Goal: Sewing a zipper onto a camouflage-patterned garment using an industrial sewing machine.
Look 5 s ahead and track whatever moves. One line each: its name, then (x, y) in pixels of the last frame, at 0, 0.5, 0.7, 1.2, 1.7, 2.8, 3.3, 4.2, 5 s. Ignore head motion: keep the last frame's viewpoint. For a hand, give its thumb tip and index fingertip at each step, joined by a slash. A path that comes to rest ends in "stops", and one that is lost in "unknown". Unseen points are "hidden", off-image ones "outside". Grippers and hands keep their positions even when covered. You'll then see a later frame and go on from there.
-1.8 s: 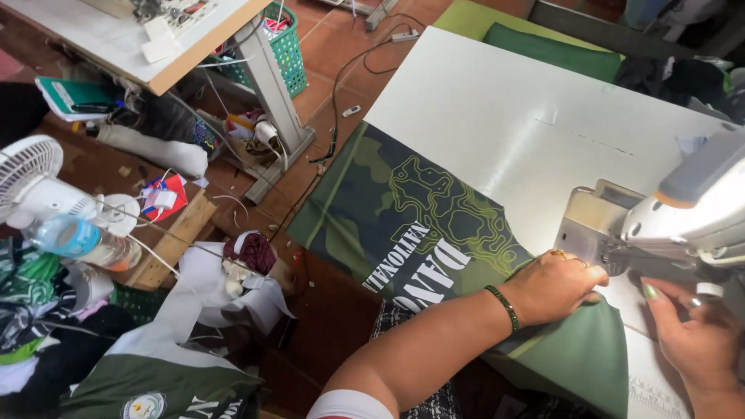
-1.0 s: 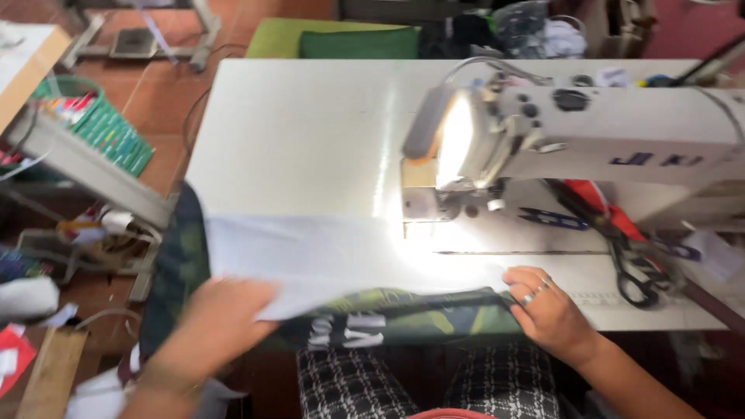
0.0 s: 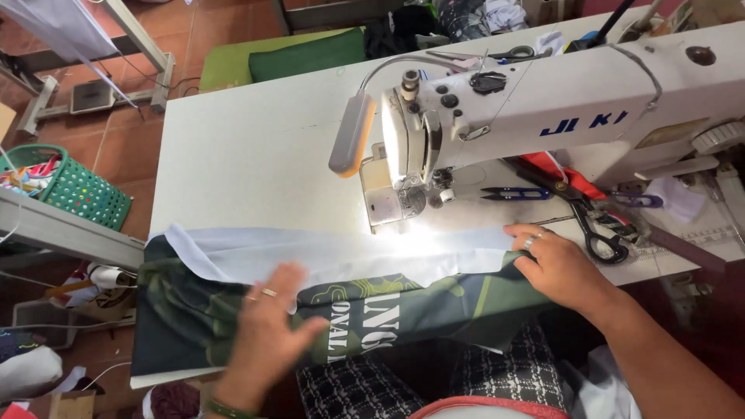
green camouflage garment: (338, 303) (332, 315) (339, 337) (322, 308) (321, 271) (305, 259) (311, 258) (328, 229) (334, 229)
left hand: (305, 305)/(284, 266) (193, 348)/(194, 329) unknown
right hand: (523, 259)/(520, 257) (525, 292)/(507, 279) (578, 374)/(577, 382) (483, 232)/(484, 232) (422, 222)/(424, 200) (453, 279)/(469, 282) (441, 232)/(436, 211) (456, 244)/(447, 191) (461, 223)/(457, 182)

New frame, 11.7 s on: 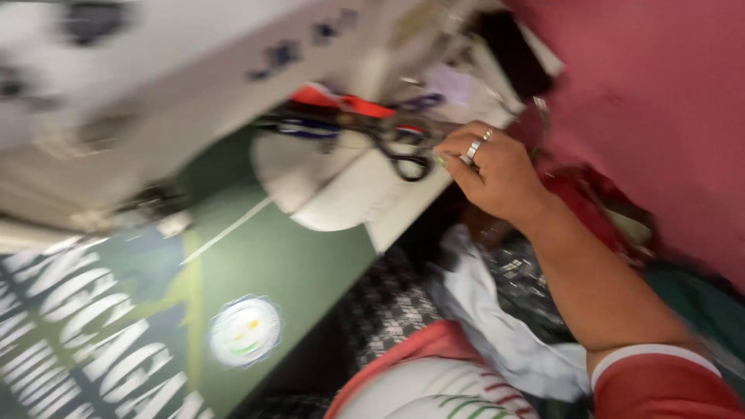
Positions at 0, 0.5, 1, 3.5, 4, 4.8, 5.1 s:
dark zipper: hidden hidden hidden (449, 295) outside (99, 307) (115, 304)
right hand: (449, 155)/(442, 151) (532, 238)/(526, 237) (517, 251)/(519, 257) (445, 253)/(440, 257) (232, 394)/(196, 404) (190, 269)/(160, 268) (176, 273)/(144, 263)

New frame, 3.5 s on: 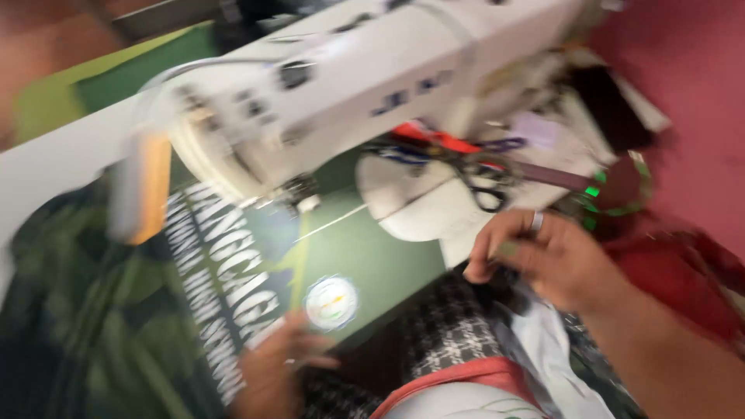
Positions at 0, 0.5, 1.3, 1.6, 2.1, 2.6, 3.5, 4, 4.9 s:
dark zipper: (495, 283) (301, 335) (244, 252) (255, 251) (201, 256) (274, 240) (274, 238) (279, 240) (281, 242)
left hand: (321, 368)/(355, 348) (304, 347)/(318, 345) (223, 259)/(232, 268) (220, 262)/(203, 272) (259, 260)/(254, 235) (269, 248)/(255, 268) (266, 250)/(272, 235) (269, 257)/(276, 238) (271, 265)/(280, 238)
right hand: (496, 248)/(492, 253) (324, 311)/(305, 304) (303, 239)/(286, 233) (294, 240)/(277, 227) (298, 234)/(285, 234) (298, 230)/(286, 231) (283, 229)/(283, 226) (293, 231)/(290, 232) (293, 231)/(286, 233)

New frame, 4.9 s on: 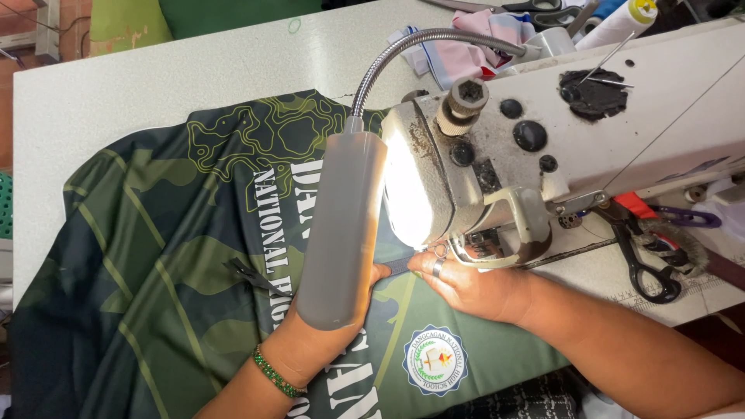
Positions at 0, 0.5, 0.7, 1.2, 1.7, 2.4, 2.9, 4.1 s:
green camouflage garment: (262, 297) (262, 297) (262, 297) (274, 313) (263, 253) (257, 253) (253, 252) (332, 257)
dark zipper: (392, 268) (390, 267) (391, 267) (317, 300) (254, 294) (254, 287) (245, 290) hidden
left hand: (368, 288)/(388, 259) (366, 300)/(389, 268) (372, 294)/(391, 268) (414, 324)/(408, 279) (418, 275)/(407, 253) (416, 268)/(402, 254) (418, 270)/(406, 251) (423, 274)/(411, 243)
right hand: (419, 265)/(407, 263) (417, 274)/(406, 267) (426, 283)/(409, 267) (441, 287)/(417, 272) (443, 235)/(430, 225) (464, 238)/(457, 229) (460, 240)/(454, 229) (722, 191)/(739, 182)

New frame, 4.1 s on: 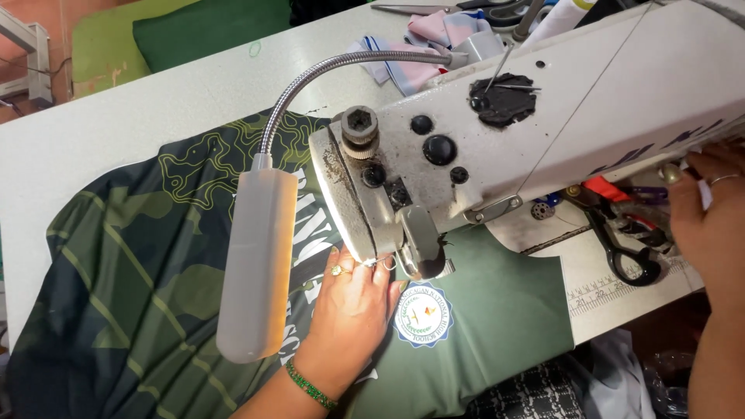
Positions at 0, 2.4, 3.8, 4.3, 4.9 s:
green camouflage garment: (291, 285) (299, 285) (238, 285) (243, 285) (249, 279)
right hand: (694, 171)/(711, 160) (644, 208)/(677, 164) (646, 205)/(674, 165) unknown

